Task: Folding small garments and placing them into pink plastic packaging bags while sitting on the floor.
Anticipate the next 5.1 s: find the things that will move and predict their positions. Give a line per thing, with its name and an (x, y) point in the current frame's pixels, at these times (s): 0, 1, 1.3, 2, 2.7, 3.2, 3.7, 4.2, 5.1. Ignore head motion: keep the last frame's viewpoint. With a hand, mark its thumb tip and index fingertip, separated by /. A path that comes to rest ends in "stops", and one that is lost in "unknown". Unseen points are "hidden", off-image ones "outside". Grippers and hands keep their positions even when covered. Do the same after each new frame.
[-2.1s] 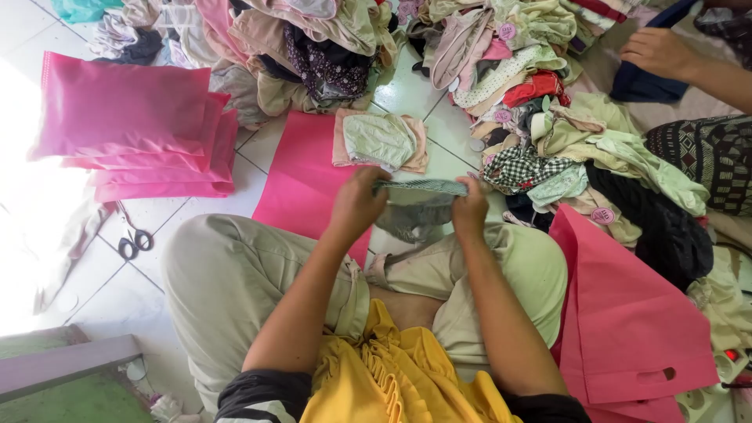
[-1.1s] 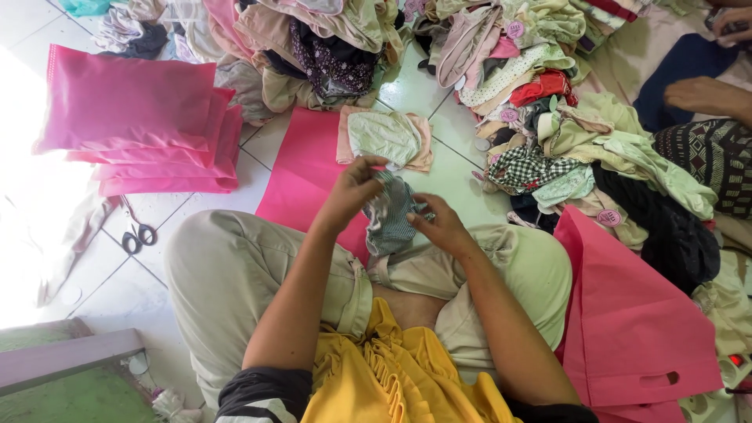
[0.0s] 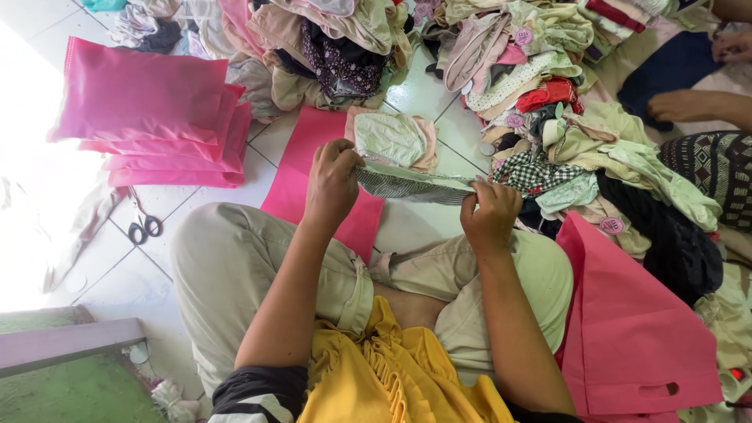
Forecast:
blue striped underwear: (414, 184) (397, 187) (396, 185) (390, 197) (389, 196) (401, 206) (394, 209) (383, 222) (384, 217)
left hand: (347, 164)/(362, 164) (340, 218)/(344, 218) (342, 203)/(344, 202) (348, 202)/(349, 200) (349, 196)/(344, 197) (356, 193)/(360, 198) (371, 189)/(368, 205) (378, 203)/(372, 203) (370, 181)/(367, 188)
right hand: (476, 191)/(472, 184) (447, 232)/(442, 224) (436, 229)/(438, 219) (400, 155)/(394, 146) (402, 178)/(400, 174) (364, 235)/(380, 205) (410, 202)/(406, 198) (402, 202)/(395, 203) (402, 197)/(400, 196)

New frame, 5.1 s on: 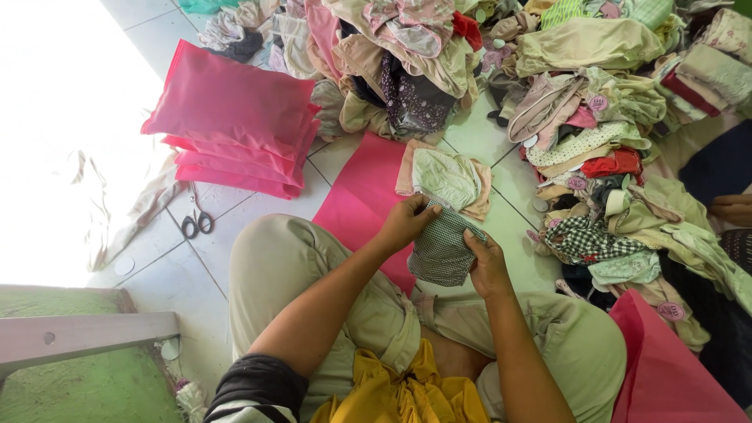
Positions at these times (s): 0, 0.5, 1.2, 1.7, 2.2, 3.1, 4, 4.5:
blue striped underwear: (444, 247) (450, 251) (440, 235) (438, 239) (452, 237) (454, 168) stops
mint green underwear: (625, 269) (625, 269) (625, 269) (625, 269) (625, 269) (625, 269) (634, 257) (635, 241)
left hand: (439, 209)/(432, 215) (448, 227)/(439, 218) (434, 214)/(427, 212) (432, 214)/(424, 191) (418, 209)/(417, 196) (412, 229)/(407, 223) (413, 236)/(409, 226) (408, 239)/(405, 229)
right hand: (466, 231)/(462, 229) (483, 223)/(472, 227) (452, 235)/(455, 224) (452, 243)/(449, 234) (462, 242)/(462, 236) (420, 196)/(439, 171) (598, 261)/(618, 265) (575, 256)/(583, 237)

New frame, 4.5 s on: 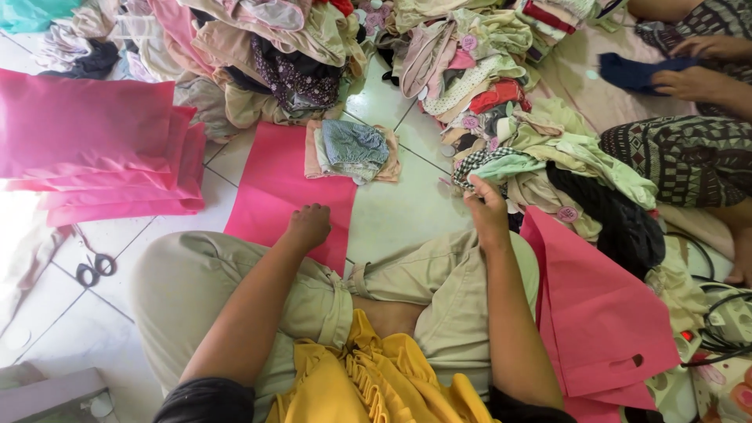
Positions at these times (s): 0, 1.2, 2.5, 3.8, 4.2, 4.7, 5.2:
mint green underwear: (505, 168) (376, 219) (369, 213) (352, 161) (353, 209) (343, 216) (332, 210)
left hand: (327, 226)/(322, 217) (349, 215)/(352, 207) (307, 193)/(305, 187) (304, 185)/(314, 173) (312, 237)/(311, 235) (307, 218)/(307, 216) (320, 227)/(310, 211)
right hand: (466, 196)/(471, 177) (403, 207)/(405, 196) (418, 202)/(408, 191) (422, 185)/(409, 176) (408, 232)/(398, 229) (376, 212)/(373, 206) (341, 191)/(342, 163)

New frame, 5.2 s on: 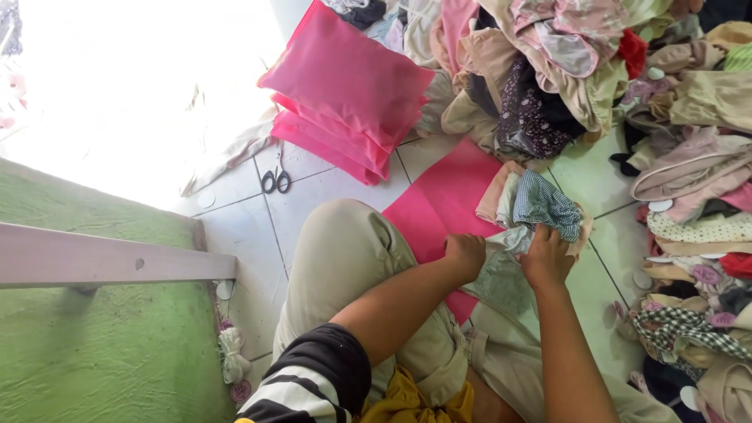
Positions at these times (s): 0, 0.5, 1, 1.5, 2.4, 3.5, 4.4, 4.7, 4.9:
mint green underwear: (503, 270) (502, 272) (511, 296) (513, 298) (552, 319) (547, 325) (540, 316) (526, 323) (540, 320)
left hand: (468, 265)/(470, 246) (470, 255)/(468, 244) (463, 250)/(461, 246) (466, 258)/(461, 250) (550, 300)/(549, 295) (523, 327)/(541, 310) (519, 311)/(510, 288) (542, 306)/(530, 291) (545, 295)/(542, 282)
right hand: (520, 255)/(542, 231) (524, 253)/(534, 247) (512, 319)/(509, 307) (499, 322)/(505, 310) (550, 328)/(564, 306) (585, 339)/(590, 321) (525, 346)/(549, 313) (535, 323)/(546, 304) (555, 324)/(561, 310)

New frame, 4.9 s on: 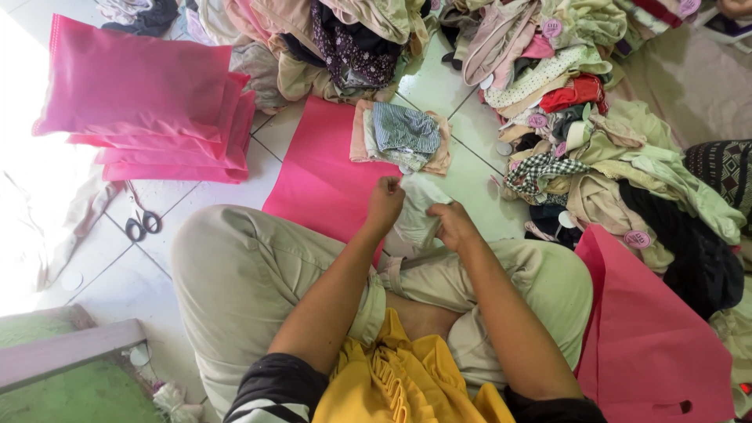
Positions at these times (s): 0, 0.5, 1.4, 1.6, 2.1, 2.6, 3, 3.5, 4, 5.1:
mint green underwear: (417, 215) (437, 106) (398, 136) stops
black underwear: (664, 223) (664, 223) (664, 223) (664, 223) (660, 234) (634, 200) (441, 208) (336, 148) (346, 192) (327, 193)
bunch of beige and pink underwear: (616, 215) (616, 215) (616, 215) (616, 215) (602, 210) (575, 199) (495, 184) (292, 128) (290, 158) (259, 157)
left hand: (400, 191)/(397, 183) (376, 177)/(369, 162) (377, 184)/(371, 165) (379, 194)/(375, 176) (389, 217)/(383, 203) (501, 220)/(493, 202) (449, 180)/(450, 173) (311, 142)/(295, 114) (299, 172)/(298, 152) (295, 179)/(294, 179)
right hand: (428, 211)/(435, 199) (427, 121)/(442, 100) (407, 152)/(411, 129) (488, 175)/(497, 167) (610, 236)/(646, 229) (597, 205)/(618, 188) (403, 245)/(405, 231) (322, 246)/(329, 211) (365, 237)/(367, 225) (366, 236)/(372, 220)

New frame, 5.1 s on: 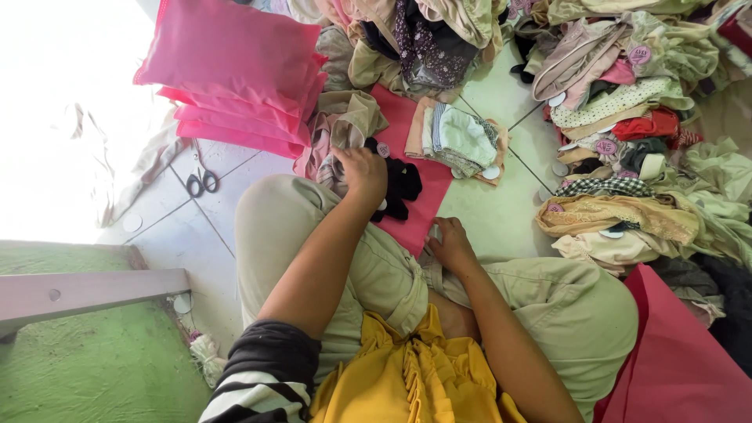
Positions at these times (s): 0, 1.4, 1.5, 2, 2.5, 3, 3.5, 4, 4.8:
blue striped underwear: (438, 127) (438, 127) (438, 127) (438, 127) (438, 127) (438, 127) (441, 137) (480, 147) (496, 130)
mint green underwear: (468, 136) (468, 136) (468, 136) (468, 136) (468, 136) (468, 136) (469, 141) (511, 152) (525, 140)
black underwear: (396, 184) (490, 222) (499, 222) (481, 231) (461, 233) (412, 210) (421, 217) (423, 215) (429, 222)
stack of folded peach and cream underwear: (457, 143) (457, 143) (457, 143) (457, 143) (457, 143) (457, 143) (461, 145) (500, 156) (514, 146)
left hand: (369, 165)/(365, 164) (392, 177)/(389, 166) (368, 189)/(374, 168) (363, 176)/(358, 173) (437, 205)/(438, 216) (377, 127)/(377, 145) (419, 161)/(411, 160) (417, 159)/(409, 158) (441, 207)/(456, 191)
right hand: (428, 236)/(434, 221) (572, 201)/(568, 201) (579, 204)/(574, 203) (559, 219)/(545, 219) (435, 256)/(448, 215) (477, 202)/(477, 192) (470, 150)/(502, 156) (528, 156)/(550, 164) (467, 214)/(462, 185)

